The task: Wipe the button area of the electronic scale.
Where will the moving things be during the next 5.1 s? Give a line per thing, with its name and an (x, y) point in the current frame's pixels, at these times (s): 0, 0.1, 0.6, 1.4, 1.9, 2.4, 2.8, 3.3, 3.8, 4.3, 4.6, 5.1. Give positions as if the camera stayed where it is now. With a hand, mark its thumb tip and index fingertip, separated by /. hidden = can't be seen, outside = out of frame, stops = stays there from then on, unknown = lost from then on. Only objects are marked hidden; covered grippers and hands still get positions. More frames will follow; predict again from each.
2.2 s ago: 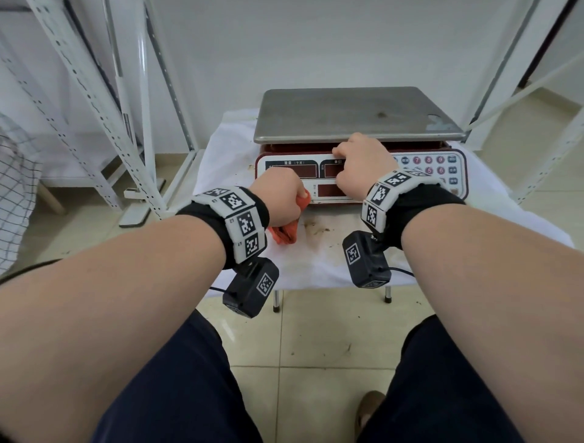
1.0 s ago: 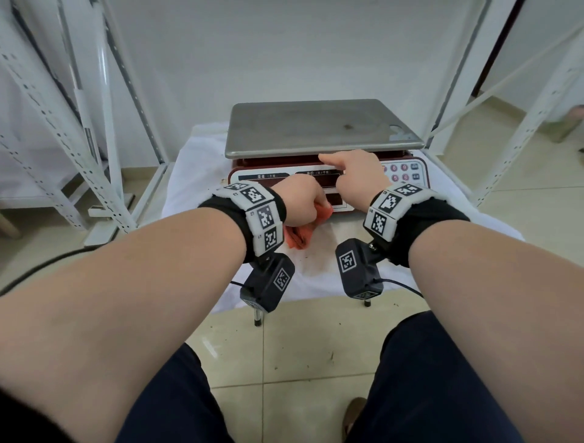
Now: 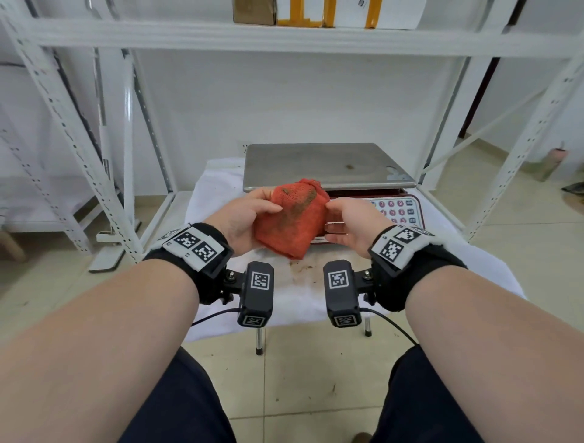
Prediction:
orange cleaning cloth: (294, 217) (295, 217) (301, 224) (295, 214) (298, 228) (319, 255) (289, 266) (264, 275) (249, 273) (237, 279) (236, 285) (234, 287)
left hand: (280, 210)/(289, 197) (280, 204)/(295, 197) (255, 228)/(276, 221) (269, 203)/(272, 203) (288, 202)/(295, 203) (299, 258)/(291, 266) (264, 245)/(255, 256) (216, 255)/(216, 255) (194, 254)/(192, 255) (211, 260)/(211, 262) (214, 270)/(212, 262) (241, 262)/(233, 265)
right hand: (324, 207)/(318, 209) (327, 200)/(318, 202) (329, 182)/(329, 186) (328, 172)/(331, 173) (320, 189)/(321, 191) (352, 210)/(352, 221) (349, 262)/(348, 257) (325, 282)/(334, 280) (310, 276)/(310, 277) (256, 264)/(244, 257) (270, 267)/(263, 264) (241, 258)/(240, 258)

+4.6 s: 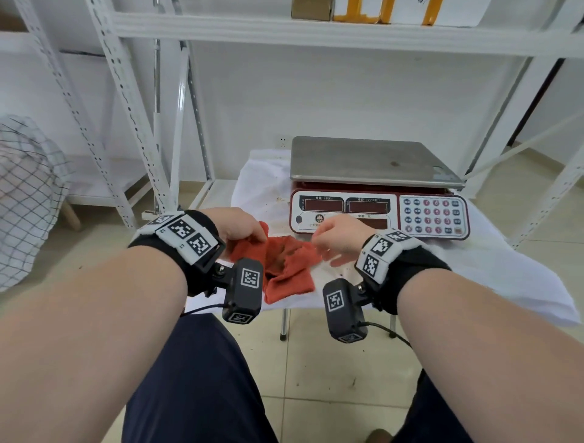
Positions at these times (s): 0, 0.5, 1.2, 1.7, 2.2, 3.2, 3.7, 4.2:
orange cleaning cloth: (281, 265) (280, 266) (319, 211) (374, 206) (315, 246) (404, 218) (444, 206) (454, 191)
left hand: (263, 248)/(259, 242) (289, 243)/(280, 246) (302, 220)/(322, 200) (307, 222)/(313, 215) (286, 247)/(295, 239) (317, 179)/(321, 164) (337, 185)/(325, 173) (330, 181)/(326, 175)
right hand: (315, 251)/(309, 247) (288, 240)/(289, 239) (322, 215)/(319, 210) (372, 205)/(379, 208) (320, 252)/(314, 248) unknown

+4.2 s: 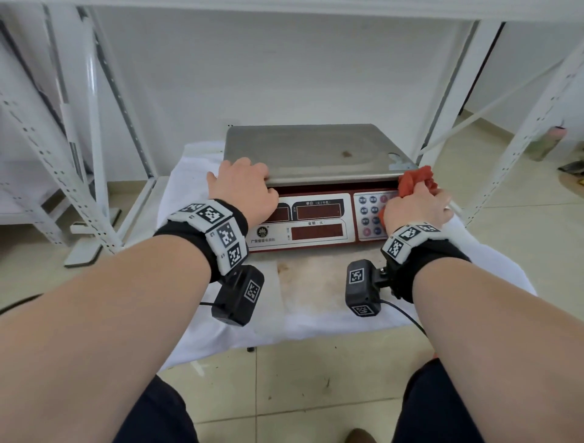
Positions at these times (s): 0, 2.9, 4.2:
orange cleaning cloth: (412, 183) (431, 210) (291, 201)
left hand: (269, 185)/(266, 176) (311, 161)/(316, 163) (207, 192)/(228, 175)
right hand: (402, 200)/(413, 186) (425, 189)/(423, 198) (289, 218)/(288, 201)

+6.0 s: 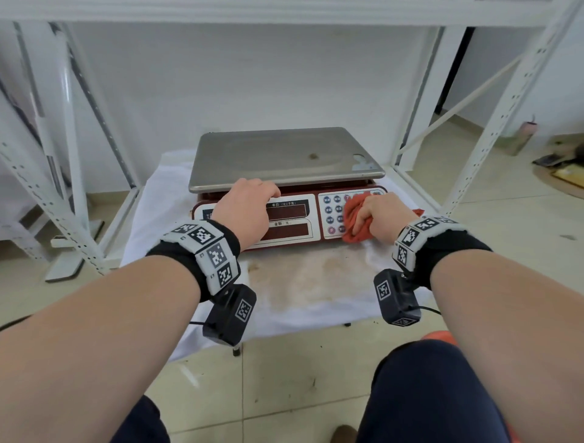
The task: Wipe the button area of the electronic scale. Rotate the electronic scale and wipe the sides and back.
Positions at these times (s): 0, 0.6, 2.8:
orange cleaning cloth: (356, 219) (324, 195) (210, 226)
red electronic scale body: (292, 205) (292, 205) (312, 215)
steel weighing pan: (283, 157) (283, 157) (312, 164)
left hand: (256, 200)/(278, 192) (282, 203)/(292, 192) (202, 217)/(213, 219)
right hand: (346, 240)/(340, 233) (340, 195)/(325, 174) (353, 213)/(363, 213)

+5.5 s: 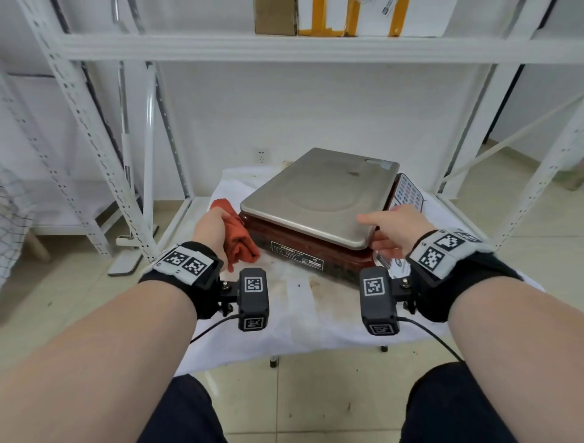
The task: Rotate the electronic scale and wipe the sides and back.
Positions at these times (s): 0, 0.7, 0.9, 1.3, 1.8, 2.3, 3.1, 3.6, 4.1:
orange cleaning cloth: (237, 236) (233, 240) (237, 225) (253, 202) (269, 213) (287, 218) (328, 234) (357, 245) (345, 242)
red electronic scale body: (324, 245) (330, 226) stops
steel weighing pan: (327, 194) (323, 181) (318, 166) (322, 147) (324, 147) (321, 156) stops
left hand: (232, 215)/(242, 235) (233, 217)/(235, 224) (233, 211)/(235, 198) (246, 203)/(255, 196) (272, 213)/(264, 229) (283, 219)/(295, 215) (317, 239)/(324, 240) (343, 245)/(362, 245) (338, 240)/(353, 241)
right hand: (357, 222)/(374, 225) (335, 215)/(342, 207) (344, 183)/(354, 178) (356, 152)/(379, 148) (356, 147)/(383, 151) (354, 163)/(381, 165) (351, 170)/(377, 167) stops

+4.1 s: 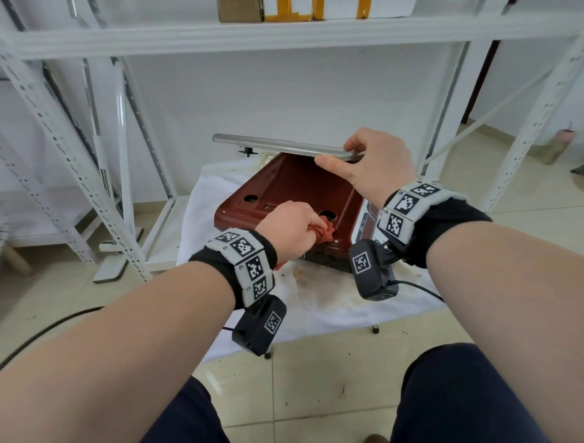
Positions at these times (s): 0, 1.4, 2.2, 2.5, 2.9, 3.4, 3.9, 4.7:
orange cleaning cloth: (321, 230) (341, 229) (264, 222) (237, 219) (225, 258) (221, 242) (238, 251) (245, 242)
steel weighing pan: (289, 147) (288, 148) (298, 168) (298, 173) (299, 180) stops
left hand: (313, 229)/(329, 228) (329, 219)/(345, 225) (258, 222)/(272, 216) (232, 219)/(237, 215) (214, 224)/(215, 221) (207, 216)/(212, 219) (224, 238)/(227, 240) (229, 237)/(228, 237)
right hand: (316, 154)/(343, 152) (319, 160)/(344, 154) (311, 203)/(337, 187) (310, 215)/(335, 197) (309, 227)/(331, 204) (342, 196)/(366, 195) (340, 196)/(350, 213) (338, 197)/(355, 206)

